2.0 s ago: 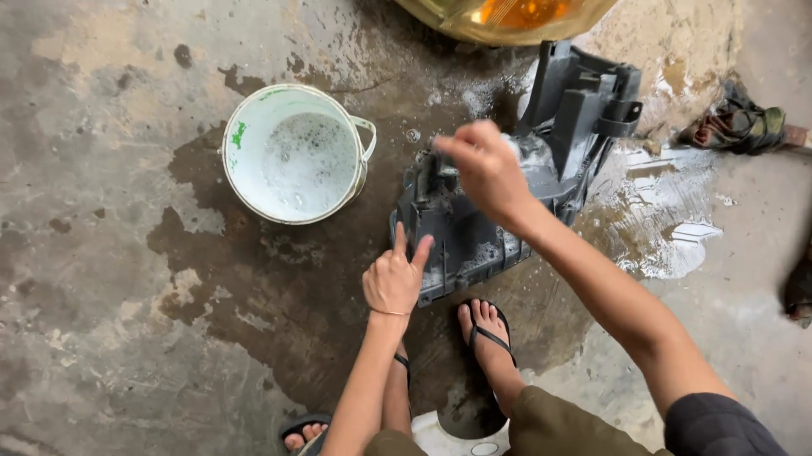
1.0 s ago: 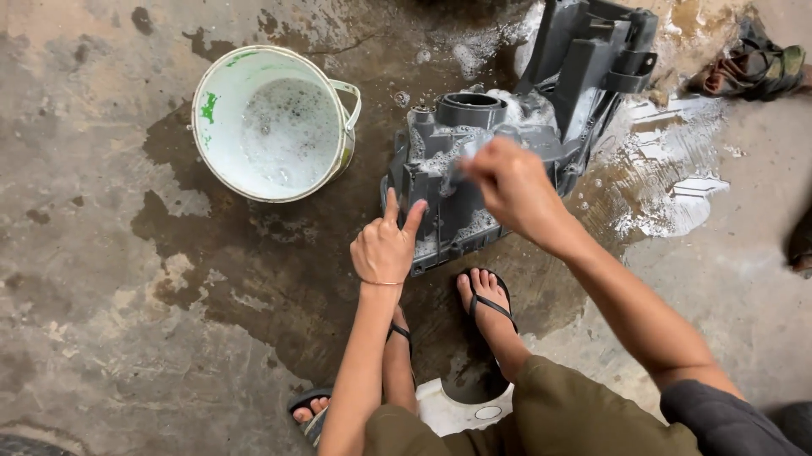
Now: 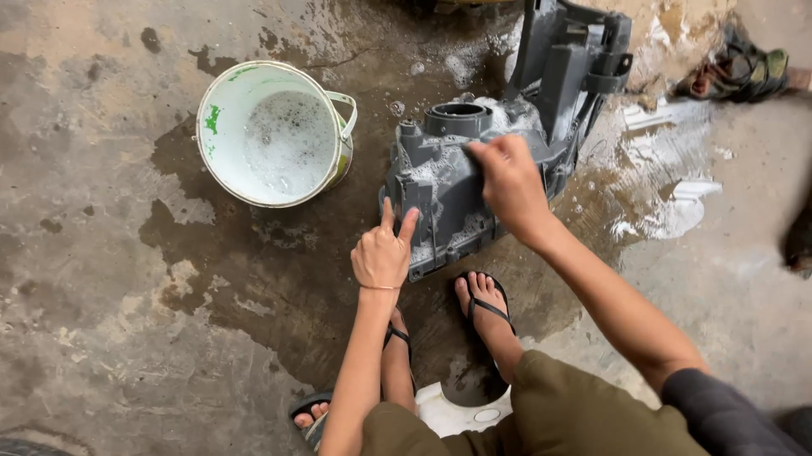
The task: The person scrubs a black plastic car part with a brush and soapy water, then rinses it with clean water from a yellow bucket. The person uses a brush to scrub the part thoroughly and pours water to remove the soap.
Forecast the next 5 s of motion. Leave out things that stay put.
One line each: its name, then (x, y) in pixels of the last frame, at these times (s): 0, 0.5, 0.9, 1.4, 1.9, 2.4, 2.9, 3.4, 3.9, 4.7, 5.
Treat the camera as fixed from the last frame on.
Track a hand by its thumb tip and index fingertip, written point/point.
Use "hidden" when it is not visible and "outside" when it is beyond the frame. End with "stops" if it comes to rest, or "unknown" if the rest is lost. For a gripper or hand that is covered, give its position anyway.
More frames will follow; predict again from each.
left hand: (418, 216)/(390, 203) (406, 216)/(390, 204) (402, 214)/(387, 203) (399, 213)/(386, 204) (407, 216)/(392, 205) stops
right hand: (486, 155)/(471, 147) (441, 227)/(416, 213) (431, 251)/(424, 250) (424, 195)/(418, 196) (461, 180)/(440, 177) (502, 148)/(486, 146) (491, 203)/(476, 198) (472, 150)/(454, 149) (467, 147)/(448, 149) (520, 129)/(511, 130) (508, 107)/(506, 112)

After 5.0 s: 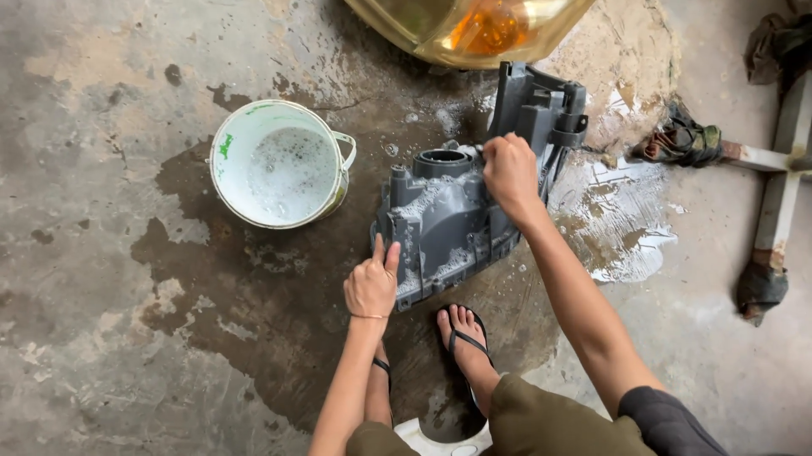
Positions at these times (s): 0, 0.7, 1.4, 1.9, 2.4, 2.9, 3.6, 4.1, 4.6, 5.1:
black plastic headlight housing: (477, 196) (479, 195) (482, 197) (490, 205) (487, 213) (486, 209) (482, 201) stops
left hand: (398, 248)/(382, 239) (396, 244)/(380, 236) (399, 248)/(381, 236) (415, 255)/(381, 223) (442, 197)/(422, 189) (433, 196)/(414, 190) (419, 173)/(397, 168) (418, 167)/(395, 164) (418, 178)/(396, 177) (421, 169)/(399, 171)
right hand: (489, 155)/(487, 159) (504, 181)/(503, 183) (510, 211)/(497, 206) (516, 220)/(506, 208) (505, 229)/(497, 213) (504, 211)/(498, 210) (535, 220)/(531, 202) (537, 218)/(529, 200) (594, 156)/(577, 146) (527, 106)/(542, 127)

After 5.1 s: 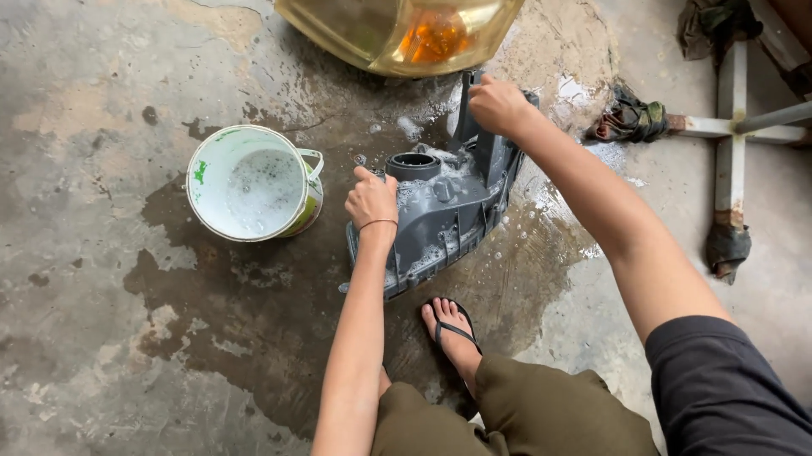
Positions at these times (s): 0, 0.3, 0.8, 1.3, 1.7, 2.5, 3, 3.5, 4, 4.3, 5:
small dark scrubber: hidden hidden (482, 194) (485, 198) (488, 200) (464, 178) (458, 176) hidden hidden hidden hidden
left hand: (387, 176)/(366, 179) (388, 174)/(364, 170) (379, 175)/(359, 178) (378, 172)/(360, 175) (384, 168)/(364, 170) (381, 167)/(362, 169) (379, 167)/(359, 170) (381, 167)/(361, 169) (373, 167)/(350, 170) (371, 171)/(350, 174) (373, 174)/(354, 178)
right hand: (475, 105)/(491, 123) (495, 130)/(497, 135) (498, 197)/(488, 197) (498, 208)/(481, 208) (503, 195)/(497, 202) (479, 181)/(468, 183) (470, 179)/(460, 180) (473, 184)/(461, 182) (438, 208)/(424, 200) (417, 187)/(410, 185) (451, 185)/(444, 184)

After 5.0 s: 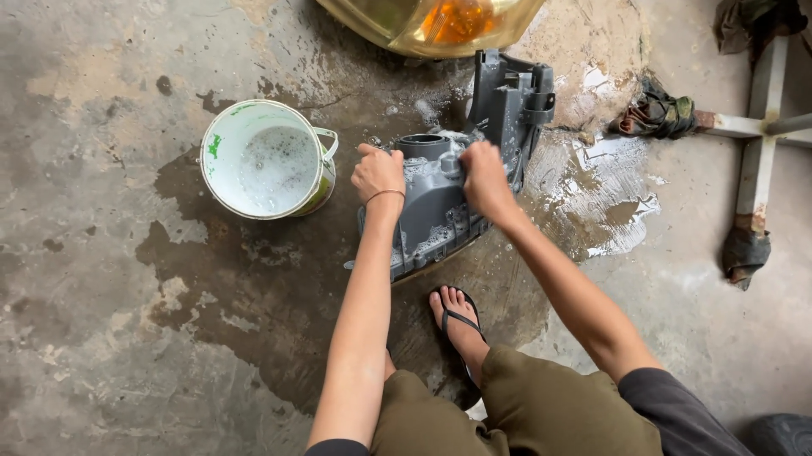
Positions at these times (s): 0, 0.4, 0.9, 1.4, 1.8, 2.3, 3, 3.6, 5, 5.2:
black plastic headlight housing: (457, 175) (457, 171) (456, 172) (457, 178) (461, 178) (471, 173) (455, 177) (456, 178) (417, 196) (416, 199)
small dark scrubber: hidden hidden (407, 251) (433, 224) (423, 175) (266, 177) stops
large yellow bucket: hidden hidden hidden hidden hidden (194, 350) (194, 350) (194, 350) (174, 377) (198, 351)
left hand: (391, 153)/(371, 155) (390, 152)/(369, 154) (389, 152)/(368, 156) (391, 153)/(370, 158) (405, 164)/(389, 160) (412, 179)/(403, 164) (402, 161)/(384, 152) (396, 218)/(366, 208) (362, 244)/(338, 239) (360, 245)/(353, 243)
right hand: (470, 168)/(463, 167) (430, 232)/(426, 239) (418, 239)/(413, 248) (443, 226)/(436, 227) (418, 184)/(418, 172) (337, 183)/(334, 160) (473, 193)/(471, 184) (483, 199)/(494, 175) (147, 323)/(92, 305) (182, 298)/(147, 295)

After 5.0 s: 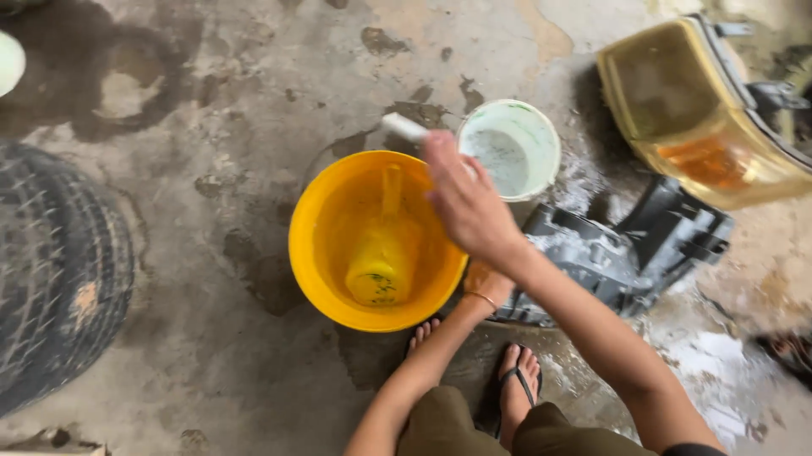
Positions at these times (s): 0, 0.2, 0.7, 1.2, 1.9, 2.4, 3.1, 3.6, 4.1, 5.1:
black plastic headlight housing: (603, 260) (606, 261) (601, 251) (598, 250) (614, 260) (619, 260) (616, 267) (609, 263) (586, 271) (621, 270)
yellow plastic water dipper: (382, 260) (382, 260) (387, 257) (379, 250) (366, 219) (375, 188) (539, 165) (616, 161) (707, 182) (579, 180)
left hand: (521, 261)/(502, 243) (521, 260)/(511, 255) (500, 251)/(482, 245) (522, 250)/(496, 241) (537, 261)/(511, 246) (535, 267)/(522, 240) (553, 275)/(560, 259) (585, 260)/(585, 266) (611, 268)/(614, 267) (546, 259)/(550, 249)
right hand: (435, 190)/(423, 151) (429, 193)/(415, 173) (392, 209)/(396, 206) (429, 241)/(430, 237) (401, 252)/(403, 249) (435, 220)/(451, 226) (577, 218)/(572, 220) (632, 206)/(622, 215) (694, 226)/(682, 227) (578, 229)/(570, 214)

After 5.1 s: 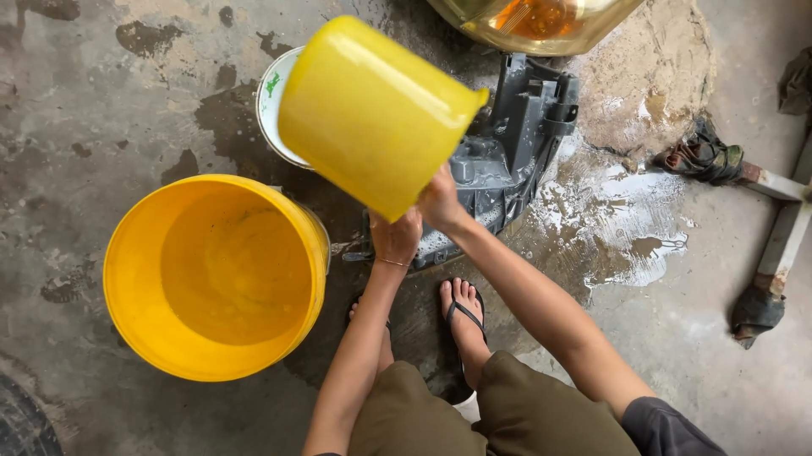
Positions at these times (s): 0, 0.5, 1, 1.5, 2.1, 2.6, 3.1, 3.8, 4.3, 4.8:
black plastic headlight housing: (482, 177) (458, 198) (471, 196) (471, 196) (497, 198) (496, 196) (488, 241) (492, 234) (493, 213) (488, 215)
yellow plastic water dipper: (378, 117) (505, 106) (596, 39) (563, 83) (195, 282) (192, 276) (394, 178) (431, 188) (474, 183) (500, 205)
left hand: (410, 201)/(408, 189) (403, 188)/(383, 167) (428, 153)/(407, 175) (418, 239)/(419, 208) (412, 281)/(407, 244) (421, 257)/(407, 232) (421, 216)/(409, 187) (439, 211)/(426, 177) (448, 202)/(433, 173) (429, 202)/(401, 189)
right hand: (401, 169)/(384, 159) (485, 126)/(468, 100) (586, 87)/(580, 57) (560, 129)/(538, 109) (252, 275)/(243, 261) (241, 282)/(259, 277) (432, 237)/(464, 215) (461, 248)/(487, 228) (506, 249)/(526, 231) (543, 267)/(552, 254)

